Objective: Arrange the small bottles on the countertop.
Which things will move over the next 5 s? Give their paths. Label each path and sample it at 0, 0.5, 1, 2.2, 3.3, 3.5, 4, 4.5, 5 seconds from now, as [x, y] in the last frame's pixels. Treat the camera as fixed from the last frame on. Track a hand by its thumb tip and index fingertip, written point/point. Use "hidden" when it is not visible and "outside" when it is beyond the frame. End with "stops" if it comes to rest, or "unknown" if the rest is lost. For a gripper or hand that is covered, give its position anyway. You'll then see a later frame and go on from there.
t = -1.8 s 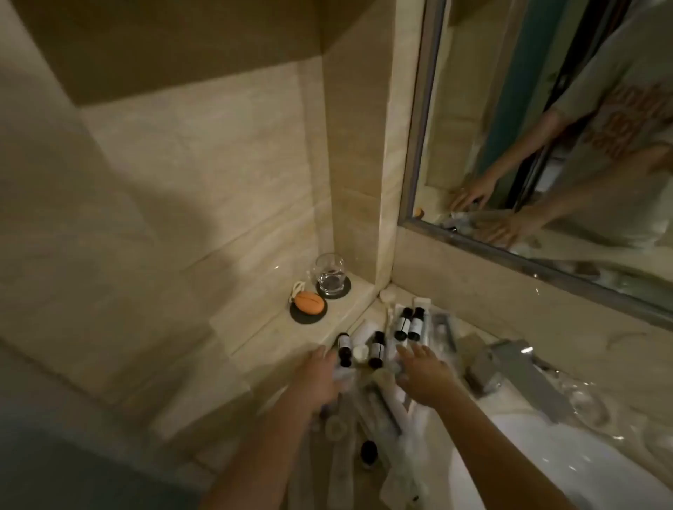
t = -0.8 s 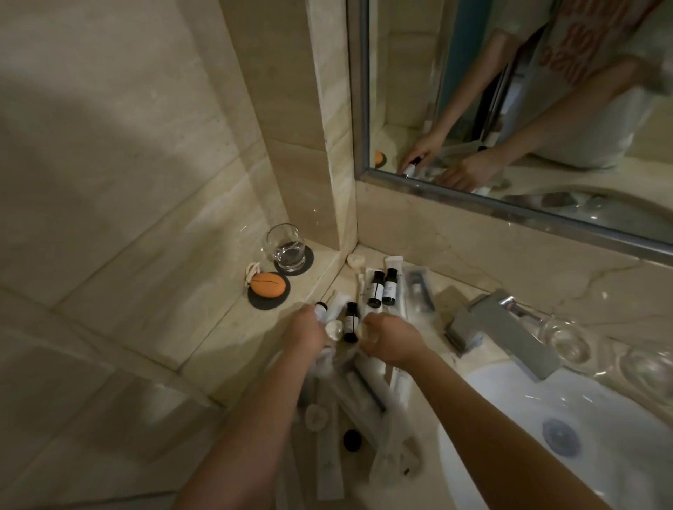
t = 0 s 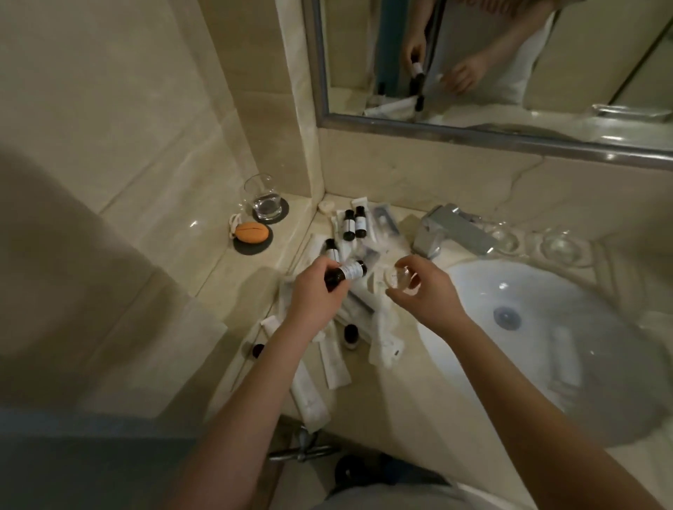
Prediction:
small dark bottle with white label: [346, 273] [492, 306] [653, 322] [559, 244] outside outside outside outside outside
small round white box: [395, 278] [552, 326] outside [585, 247] hidden hidden [584, 251] stops
left hand: [346, 277]/[338, 268] [493, 307]/[482, 298] [661, 323]/[631, 315] [564, 244]/[543, 242] outside outside outside outside outside
right hand: [387, 291]/[396, 270] [538, 338]/[555, 319] outside [579, 255]/[591, 237] [668, 269]/[669, 256] outside outside outside outside

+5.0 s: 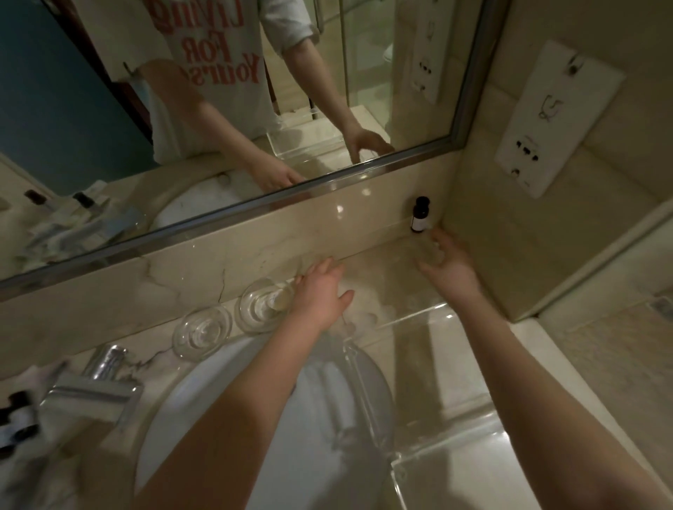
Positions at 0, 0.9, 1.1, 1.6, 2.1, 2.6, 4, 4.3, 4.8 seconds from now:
small dark bottle with white label: outside outside outside outside outside outside [389, 273] [388, 273] [376, 277]
small dark bottle with white label: hidden outside outside outside outside outside [343, 291] [341, 291] [334, 292]
left hand: [352, 289]/[341, 260] [143, 508]/[130, 458] outside outside outside outside [356, 278]/[331, 272] [338, 296]/[345, 265] [335, 282]/[324, 281]
right hand: [414, 261]/[426, 239] [194, 497]/[194, 438] outside/[106, 489] outside outside outside [390, 267]/[389, 236] [383, 268]/[394, 258] [376, 271]/[365, 265]

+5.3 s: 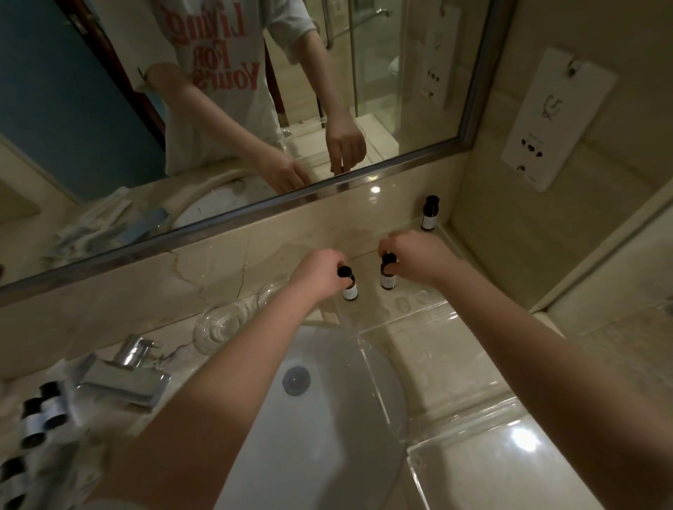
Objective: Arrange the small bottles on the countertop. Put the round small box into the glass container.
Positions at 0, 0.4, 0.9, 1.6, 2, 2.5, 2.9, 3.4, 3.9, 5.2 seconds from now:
small dark bottle with white label: [388, 271] [406, 224] [413, 217] [409, 219] [410, 218] [399, 221] stops
small dark bottle with white label: [347, 283] [349, 254] [359, 248] [379, 230] [389, 225] stops
left hand: [348, 280]/[344, 275] [348, 249]/[344, 245] [358, 241]/[356, 238] [377, 219]/[372, 224] [384, 213]/[385, 217] [371, 224]/[370, 201] [309, 302]/[295, 280] [143, 485]/[134, 460] outside outside
right hand: [388, 263]/[384, 255] [409, 217]/[403, 209] [414, 211]/[410, 206] [417, 209]/[406, 202] [412, 208]/[405, 208] [410, 213]/[406, 200] [355, 290]/[355, 254] [184, 471]/[187, 425] outside outside

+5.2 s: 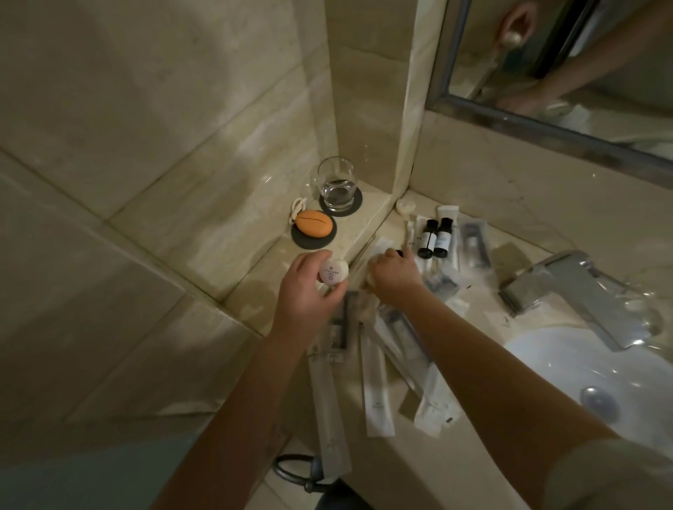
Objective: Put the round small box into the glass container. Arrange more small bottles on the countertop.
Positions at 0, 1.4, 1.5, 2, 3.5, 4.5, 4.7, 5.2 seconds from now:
small round white box: [333, 271] outside outside outside outside outside outside [669, 321]
small round white box: [373, 270] outside outside outside hidden outside stops
left hand: [343, 280]/[328, 250] outside outside outside outside [646, 303]/[613, 288] [641, 304]/[612, 287] [579, 264]/[564, 245]
right hand: [372, 277]/[375, 265] outside outside outside outside [660, 333]/outside [660, 337]/outside [648, 299]/[652, 277]

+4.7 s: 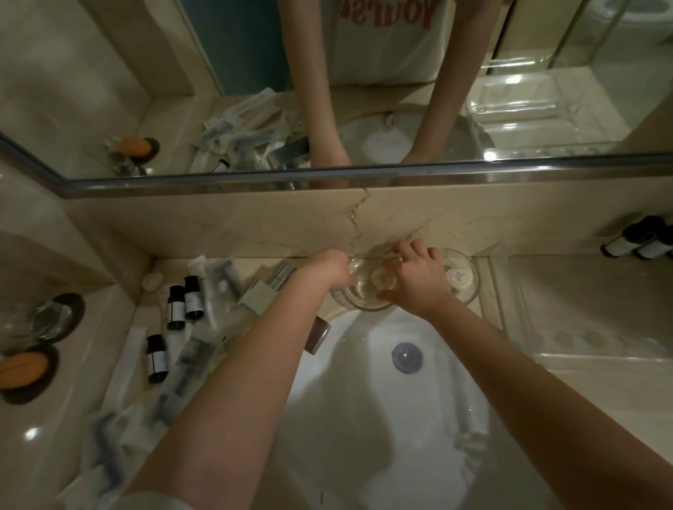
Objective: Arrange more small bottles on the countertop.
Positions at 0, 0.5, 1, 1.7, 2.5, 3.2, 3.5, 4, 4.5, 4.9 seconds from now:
small dark bottle with white label: [177, 307] [177, 307] [177, 307] [135, 304] [96, 315] [272, 381] [408, 375] [545, 315] [561, 295] [566, 298]
small dark bottle with white label: [193, 298] [193, 298] [193, 298] [187, 298] [180, 290] [375, 369] [541, 392] [638, 326] [610, 295] [619, 298]
left hand: [354, 276]/[340, 267] [254, 289]/[246, 271] [154, 321]/[145, 306] [135, 300]/[132, 305] [96, 312]/[91, 310] [276, 376]/[275, 366] [415, 358]/[427, 368] [560, 296]/[562, 301] [567, 296]/[564, 280] [575, 296]/[567, 266]
right hand: [378, 297]/[390, 269] [301, 299]/[301, 275] [175, 328]/[177, 302] [173, 306]/[183, 265] [160, 297]/[170, 272] [356, 366]/[353, 352] [524, 370]/[527, 381] [631, 320]/[629, 304] [610, 295]/[608, 276] [636, 292]/[622, 268]

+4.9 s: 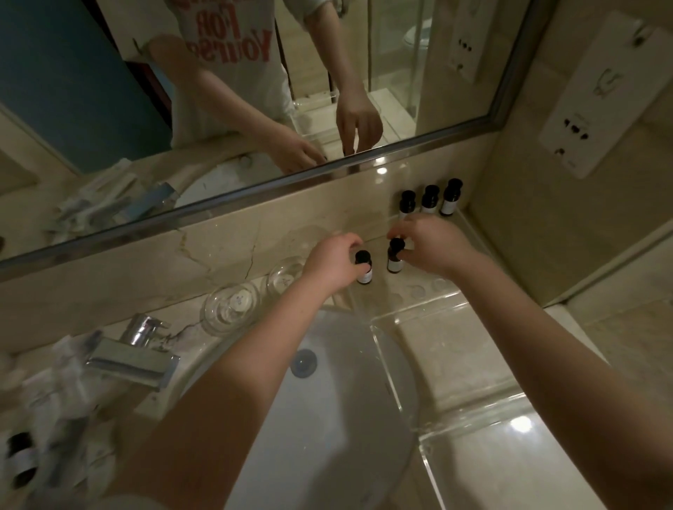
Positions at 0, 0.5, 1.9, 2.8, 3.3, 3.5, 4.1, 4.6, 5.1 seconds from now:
small dark bottle with white label: [364, 267] [354, 244] [366, 222] [366, 219] [366, 219] [366, 219] [366, 219] hidden hidden
small dark bottle with white label: [395, 256] [392, 227] [387, 213] [387, 216] [387, 216] [387, 216] hidden hidden hidden
small dark bottle with white label: [22, 458] [22, 458] [22, 458] [22, 458] [22, 458] [22, 458] [22, 458] [18, 456] [17, 406]
left hand: [366, 264]/[360, 243] [351, 241]/[349, 239] [368, 213]/[360, 216] [348, 213]/[334, 211] [259, 316]/[241, 296] [189, 383]/[177, 363] outside outside outside
right hand: [400, 248]/[390, 233] [396, 220]/[392, 214] [384, 205]/[378, 202] [388, 207]/[389, 197] [306, 306]/[306, 273] [236, 376]/[237, 340] outside/[12, 499] outside outside

